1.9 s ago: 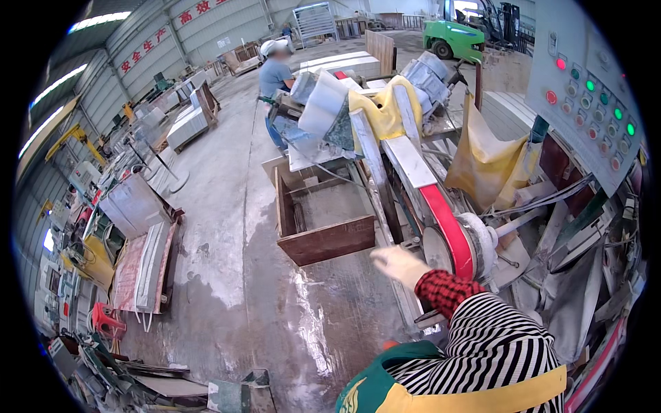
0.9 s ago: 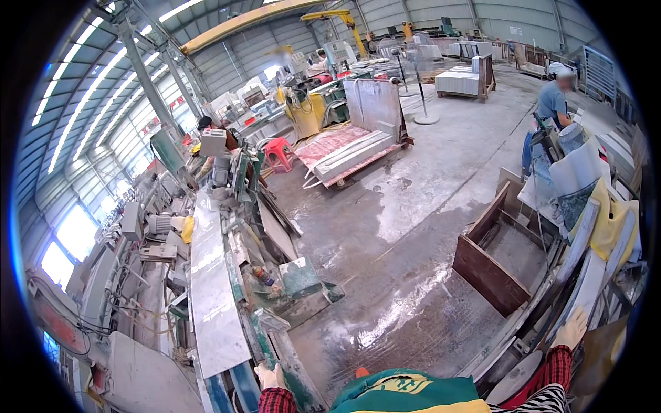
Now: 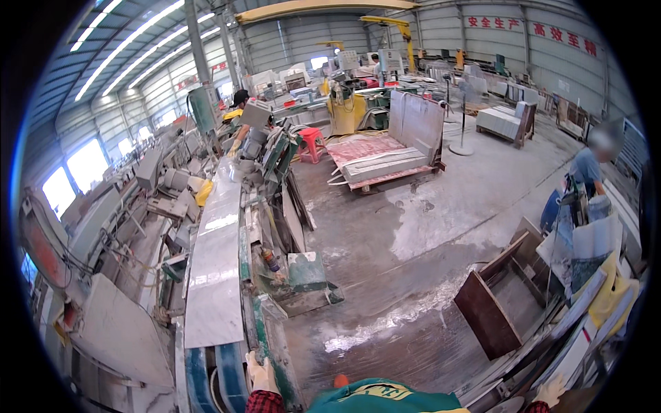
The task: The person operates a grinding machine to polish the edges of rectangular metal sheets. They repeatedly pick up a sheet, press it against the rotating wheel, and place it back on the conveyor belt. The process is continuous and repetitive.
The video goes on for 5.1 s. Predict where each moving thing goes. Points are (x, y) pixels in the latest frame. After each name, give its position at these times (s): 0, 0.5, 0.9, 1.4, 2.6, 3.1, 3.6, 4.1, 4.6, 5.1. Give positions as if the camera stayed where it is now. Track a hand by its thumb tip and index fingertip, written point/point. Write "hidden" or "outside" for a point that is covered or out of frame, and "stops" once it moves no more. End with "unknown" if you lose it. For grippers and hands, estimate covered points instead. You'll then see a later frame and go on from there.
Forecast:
white rectangular marble tile: (573, 354) (573, 354) (573, 354) (573, 354) (348, 312) (205, 349) (206, 347) (206, 341) (210, 341) (208, 334)
left hand: (268, 361)/(253, 351) (267, 360)/(253, 351) (267, 362)/(252, 353) (263, 363)/(253, 354) (322, 326)/(333, 322) (220, 367)/(217, 362) (222, 362)/(220, 360) (222, 357)/(219, 353) (221, 354)/(224, 357) (218, 363)/(226, 364)
right hand: (543, 393)/(564, 373) (538, 394)/(560, 378) (546, 380)/(558, 380) (535, 398)/(552, 392) (368, 364)/(376, 331) (295, 355)/(281, 333) (318, 353)/(311, 338) (317, 357)/(312, 344) (313, 362)/(311, 354) (314, 356)/(312, 349)

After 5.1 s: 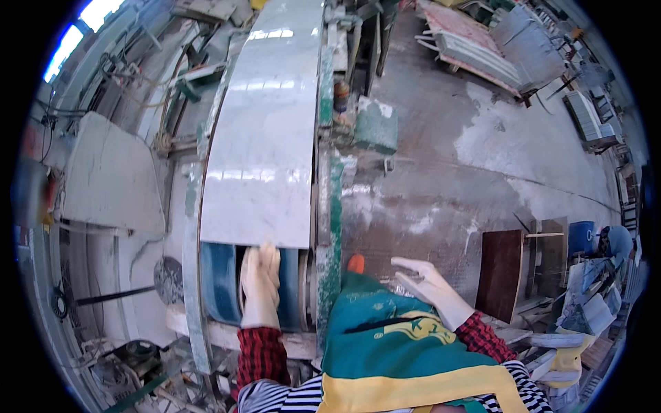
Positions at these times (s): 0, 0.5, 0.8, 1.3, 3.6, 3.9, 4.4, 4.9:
white rectangular marble tile: (256, 224) (262, 227) (266, 228) (335, 214) stops
left hand: (251, 251)/(256, 245) (297, 240)/(298, 255) (297, 238)/(288, 251) (290, 231)/(294, 246) (351, 243)/(345, 243) (371, 257)/(363, 254) (365, 257)/(359, 255) (383, 263)/(375, 272)
right hand: (397, 276)/(393, 261) (408, 281)/(404, 267) (414, 288)/(412, 275) (413, 302)/(414, 289) (493, 385)/(510, 387) (492, 384)/(509, 387) (489, 386)/(506, 388) (487, 386)/(501, 390)

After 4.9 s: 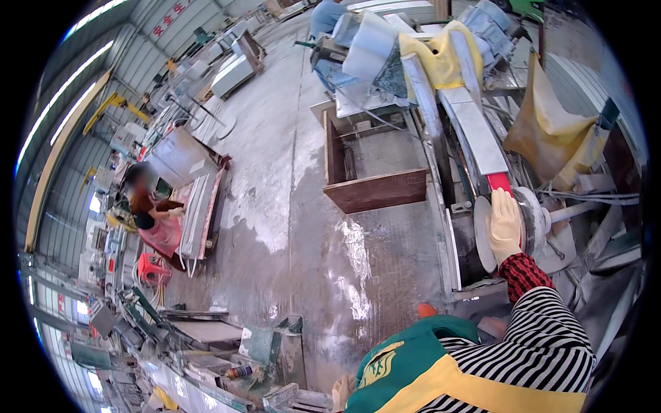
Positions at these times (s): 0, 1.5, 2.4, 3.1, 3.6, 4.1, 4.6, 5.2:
white rectangular marble tile: (480, 137) (484, 146) (435, 215) outside outside outside stops
left hand: (343, 374)/(354, 378) (356, 365)/(361, 368) (330, 372)/(335, 362) outside outside outside outside outside
right hand: (492, 215)/(497, 190) (483, 185)/(492, 166) (472, 258)/(468, 215) outside (315, 403)/(296, 402) (321, 402)/(303, 402) (318, 409)/(303, 406) (324, 398)/(310, 395)

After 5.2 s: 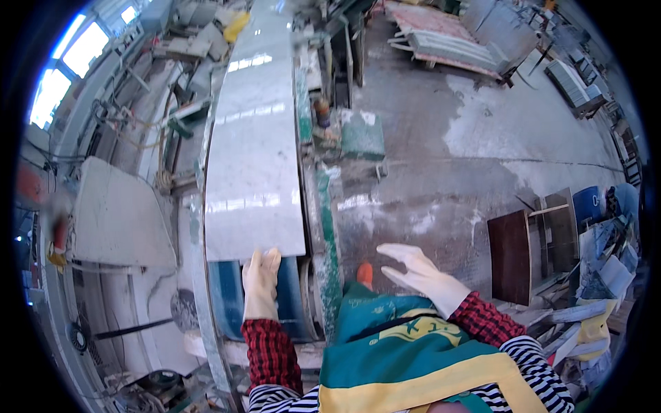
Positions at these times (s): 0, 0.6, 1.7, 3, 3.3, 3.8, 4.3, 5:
white rectangular marble tile: (255, 241) (247, 223) stops
left hand: (255, 251)/(262, 253) (314, 239)/(298, 218) (325, 236)/(303, 217) (316, 260)/(291, 240) (311, 257)/(287, 238) (295, 246)/(269, 232) (308, 237)/(280, 228) (323, 238)/(294, 227)
right hand: (386, 269)/(383, 249) (509, 319)/(519, 313) (523, 372)/(528, 375) (514, 377)/(520, 378) (524, 376)/(526, 379) (524, 364)/(536, 367) (523, 369)/(535, 371) (519, 371)/(529, 374)

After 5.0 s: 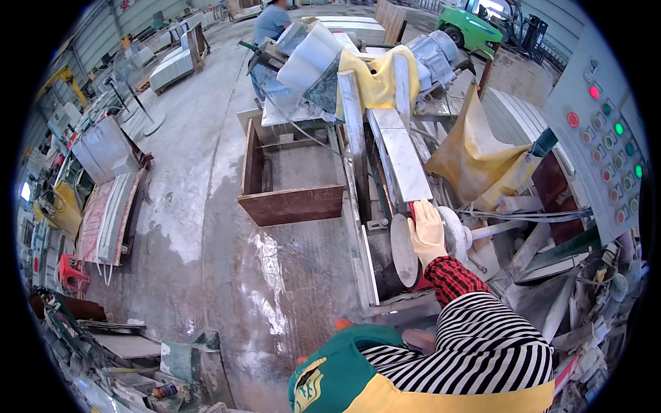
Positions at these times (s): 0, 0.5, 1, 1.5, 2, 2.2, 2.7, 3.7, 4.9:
white rectangular marble tile: (406, 165) (406, 165) (406, 165) (406, 165) (408, 174) (416, 186) (203, 376) outside outside
left hand: outside outside outside outside outside outside (220, 394)/(218, 378) outside outside
right hand: (412, 219)/(418, 202) (414, 224)/(420, 208) (415, 230)/(422, 214) (410, 230)/(431, 206) (413, 217)/(420, 184) (405, 199)/(407, 177) (269, 374)/(233, 355) outside (246, 380)/(236, 372)

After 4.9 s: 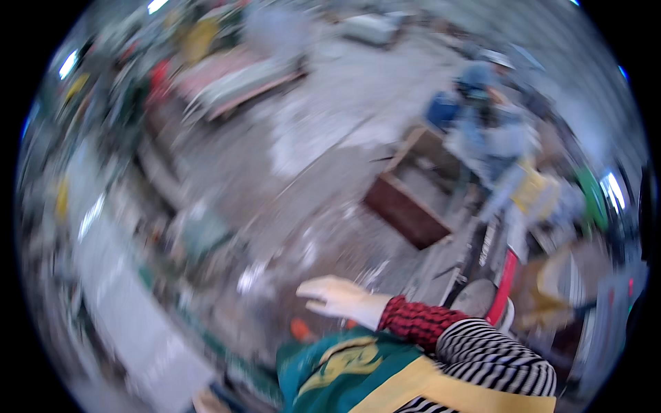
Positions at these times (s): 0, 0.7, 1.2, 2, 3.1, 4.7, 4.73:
left hand: (198, 386)/(203, 375) (298, 281)/(278, 268) (296, 284)/(272, 272) (235, 342)/(208, 343) (228, 352)/(205, 355) (241, 354)/(209, 355) (241, 354)/(209, 354)
right hand: (311, 305)/(303, 291) (482, 275)/(495, 265) (483, 278)/(495, 270) (479, 284)/(492, 275) (490, 279)/(500, 269) (485, 293)/(498, 280) (485, 293)/(497, 280)

